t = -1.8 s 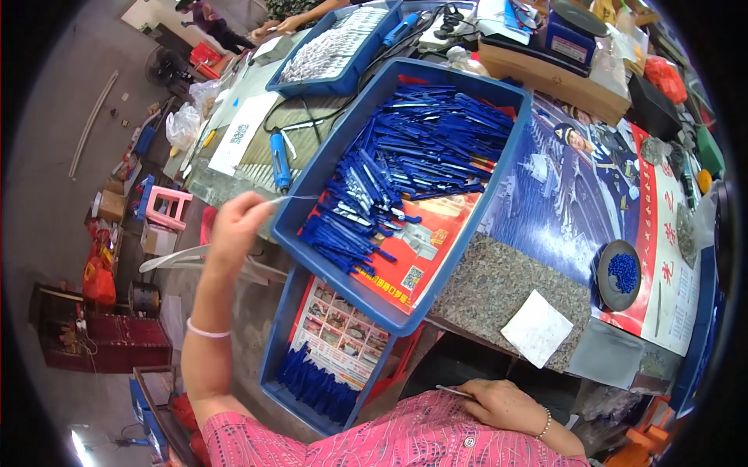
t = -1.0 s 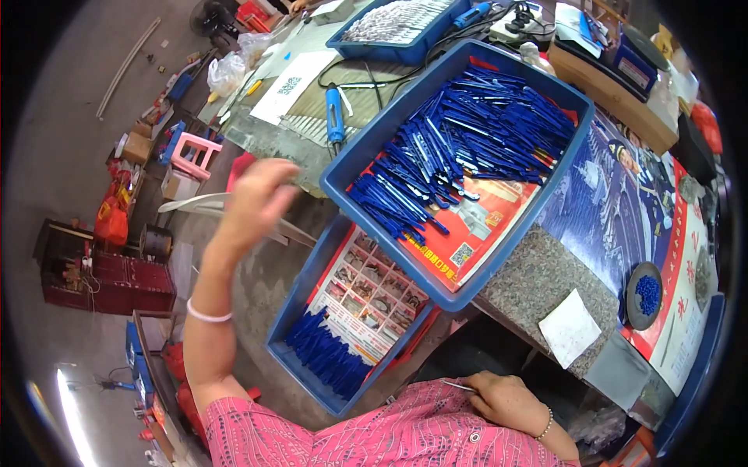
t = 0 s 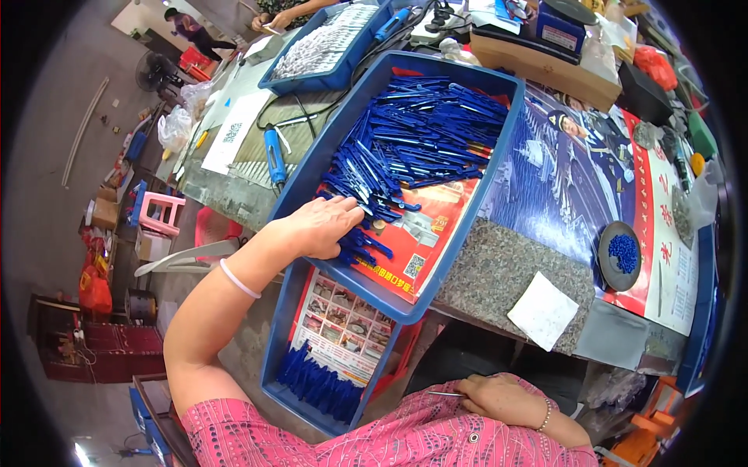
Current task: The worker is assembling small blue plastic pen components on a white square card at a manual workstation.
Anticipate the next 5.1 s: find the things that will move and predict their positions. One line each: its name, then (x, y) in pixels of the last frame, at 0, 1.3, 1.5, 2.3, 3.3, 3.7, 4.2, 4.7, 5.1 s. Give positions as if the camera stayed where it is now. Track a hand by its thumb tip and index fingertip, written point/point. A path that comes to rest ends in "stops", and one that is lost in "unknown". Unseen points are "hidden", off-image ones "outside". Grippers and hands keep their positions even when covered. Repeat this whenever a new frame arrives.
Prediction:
pointed metal tool: (448, 393) (444, 394) (444, 393) (448, 392) (487, 386) (482, 387) (490, 382) (460, 382) (456, 383)
large bunch of blue plastic pen parts: (351, 236) (350, 230) (355, 232) (349, 229) (582, 183) (587, 185) (570, 175) stops
small bunch of blue plastic pen parts: hidden hidden hidden (385, 247) (385, 247) (385, 247) (385, 247) (350, 252) (349, 251)
left hand: (332, 241)/(350, 222) (331, 242)/(351, 220) (332, 244)/(350, 224) (332, 233)/(341, 220) (568, 176)/(566, 171) (576, 189)/(579, 165) (459, 185)/(461, 174) (335, 253)/(343, 236) (336, 246)/(342, 236)
right hand: (466, 402)/(465, 390) (463, 402)/(465, 391) (464, 402)/(467, 392) (468, 400)/(468, 391) (507, 392)/(499, 383) (504, 391)/(496, 382) (502, 392)/(500, 382) (474, 393)/(474, 380) (470, 394)/(473, 383)

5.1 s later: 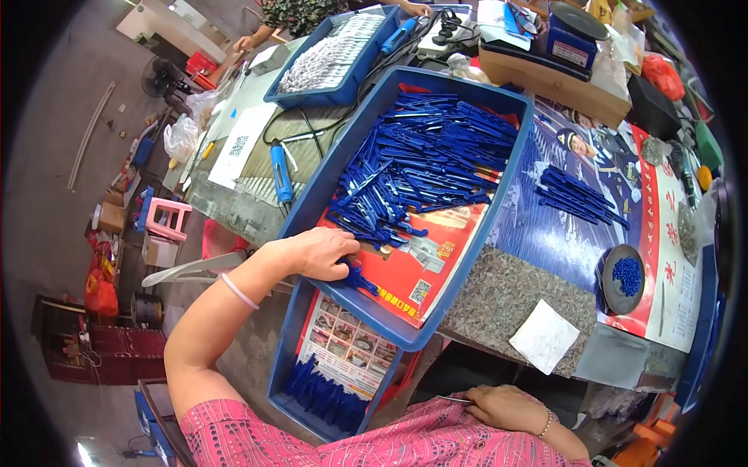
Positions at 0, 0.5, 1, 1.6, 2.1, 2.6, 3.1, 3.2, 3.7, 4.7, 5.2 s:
pointed metal tool: (458, 399) (455, 403) (456, 406) (457, 407) (459, 406) (466, 402) (473, 401) (486, 397) (476, 406) (462, 414) (567, 383)
small bunch of blue plastic pen parts: (355, 276) (356, 277) (358, 277) (360, 280) (355, 275) (374, 204) (589, 172) (588, 181) (591, 178) (585, 174) (585, 174)
single blue plastic pen part: hidden hidden hidden hidden hidden hidden hidden (331, 253) (331, 253) (450, 333) (517, 373)
left hand: (343, 268)/(349, 257) (342, 275)/(347, 260) (348, 282)/(348, 263) (348, 285)/(344, 266) (341, 282)/(324, 264) (349, 215)/(332, 207) (579, 180)/(564, 165) (585, 187)/(571, 173) (573, 193)/(575, 173) (358, 251)/(357, 244) (533, 379)/(533, 359)
right hand: (471, 411)/(475, 400) (472, 412)/(474, 403) (475, 414)/(477, 406) (473, 413)/(475, 406) (472, 413)/(476, 404) (480, 409)/(481, 400) (497, 405)/(491, 396) (508, 405)/(500, 396) (499, 410)/(493, 403) (475, 422)/(474, 410) (546, 400)/(533, 394)

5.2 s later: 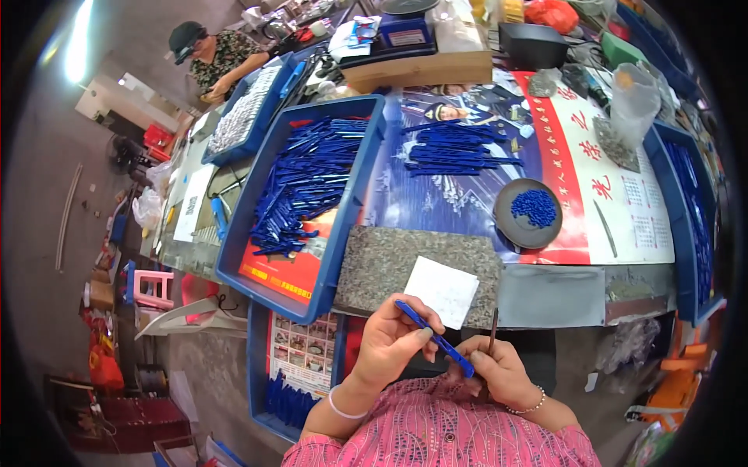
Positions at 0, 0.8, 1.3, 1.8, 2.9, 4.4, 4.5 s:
pointed metal tool: (492, 336) (571, 327) (585, 223) (523, 208) (563, 288) (502, 373) (502, 371)
single blue plastic pen part: (435, 337) (394, 332) (437, 354) (444, 352) (460, 337) (489, 333) (489, 334)
left hand: (426, 332)/(418, 311) (402, 352)/(415, 344) (436, 369)/(449, 360) (446, 375)/(456, 355) (457, 362)/(470, 345) (467, 374)/(470, 345) (467, 374)/(470, 346)
right hand: (469, 358)/(455, 355) (539, 337)/(529, 330) (568, 242)/(567, 235) (533, 225)/(533, 218) (523, 331)/(529, 322) (480, 366)/(487, 357) (480, 366)/(486, 358)

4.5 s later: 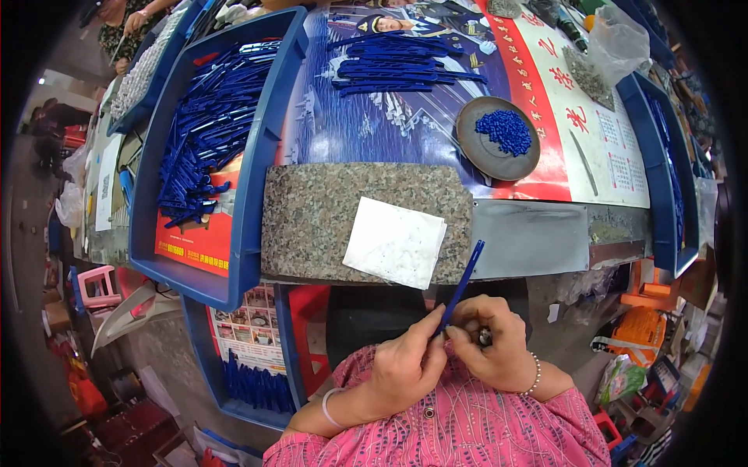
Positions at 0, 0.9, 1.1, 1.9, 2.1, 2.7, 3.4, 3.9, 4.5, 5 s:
pointed metal tool: (484, 334) (473, 349) (468, 346) (489, 327) (488, 335) (476, 348) (510, 291) (506, 273) (445, 393) (431, 314)
single blue plastic pen part: (460, 288) (468, 297) (460, 293) (463, 295) (466, 294) (466, 294) (469, 311) (460, 296) (407, 306) (408, 286)
left hand: (439, 339)/(439, 306) (439, 348)/(437, 314) (437, 348)/(433, 313) (437, 345)/(439, 315) (437, 345)/(439, 314) (441, 351)/(438, 314) (441, 355)/(449, 326) (442, 334)/(441, 319) (406, 301)/(437, 305) (406, 296)/(423, 309)
right hand: (455, 329)/(462, 320) (454, 345)/(455, 329) (448, 341)/(450, 330) (468, 334)/(462, 329) (462, 341)/(460, 331) (452, 345)/(455, 335) (472, 304)/(470, 289) (456, 293)/(456, 279) (439, 346)/(417, 339) (450, 296)/(417, 264)

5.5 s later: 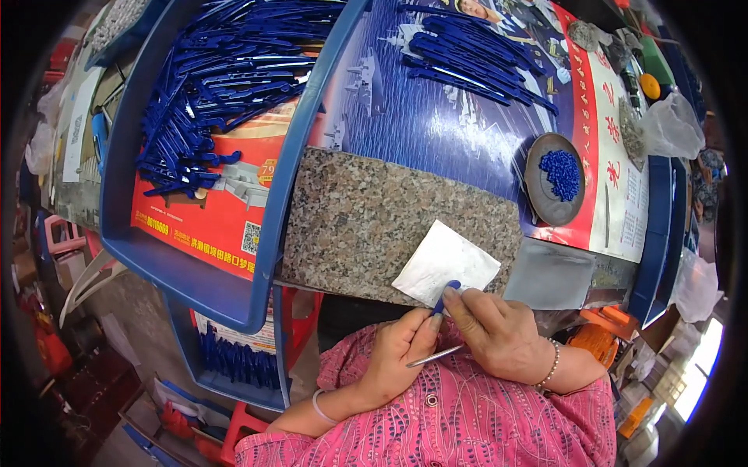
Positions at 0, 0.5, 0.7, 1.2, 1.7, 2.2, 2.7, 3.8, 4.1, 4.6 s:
pointed metal tool: (444, 353) (486, 314) (502, 298) (490, 312) (481, 308) (457, 334) (433, 358) (511, 365) (509, 348) (546, 351)
single blue plastic pen part: (441, 305) (436, 299) (439, 320) (439, 337) (440, 323) (435, 299) (437, 301) (438, 301) (441, 303) (433, 304)
left hand: (436, 320)/(436, 331) (435, 310)/(442, 323) (433, 320)/(446, 340) (428, 335)/(437, 362) (430, 338)/(440, 358) (433, 313)/(444, 326) (434, 316)/(443, 328) (440, 315)/(445, 323) (440, 314)/(439, 328) (436, 321)/(445, 321)
right hand: (471, 328)/(453, 292) (479, 311)/(465, 285) (472, 318)/(467, 301) (450, 334)/(442, 332) (447, 333)/(441, 333) (480, 312)/(466, 285) (467, 334)/(447, 298) (488, 361)/(483, 336) (461, 336)/(458, 309) (516, 344)/(498, 318)

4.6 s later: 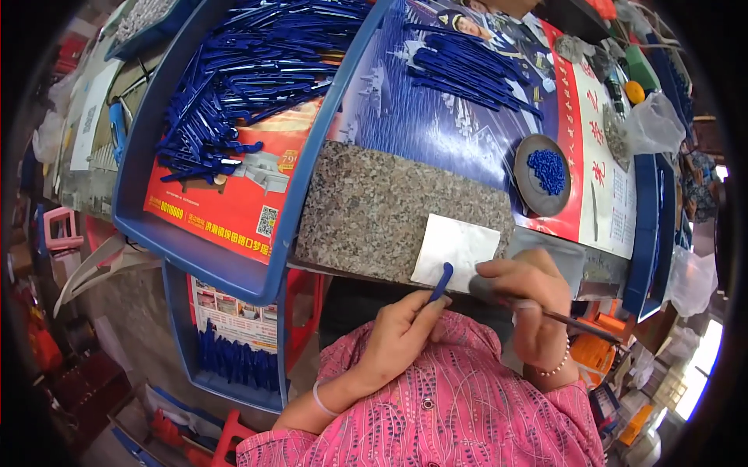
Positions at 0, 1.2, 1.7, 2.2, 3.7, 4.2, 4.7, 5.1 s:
pointed metal tool: (549, 314) (511, 302) (508, 304) (516, 305) (564, 288) (560, 295) (533, 302) hidden
single blue plastic pen part: (438, 290) (451, 361) (452, 361) (466, 348) (512, 326) (508, 345) (473, 358) (439, 342)
left hand: (441, 304)/(449, 307) (458, 337)/(470, 342) (458, 338)/(468, 345) (464, 355)/(465, 342) (501, 326)/(503, 314) (507, 322)/(512, 334) (477, 331)/(488, 341) (421, 329)/(443, 315)
right hand: (521, 304)/(502, 289) (482, 324)/(475, 324) (480, 326)/(475, 327) (485, 329)/(480, 327) (544, 305)/(537, 297) (538, 318)/(530, 311) (507, 324)/(497, 319) (486, 332)/(488, 325)

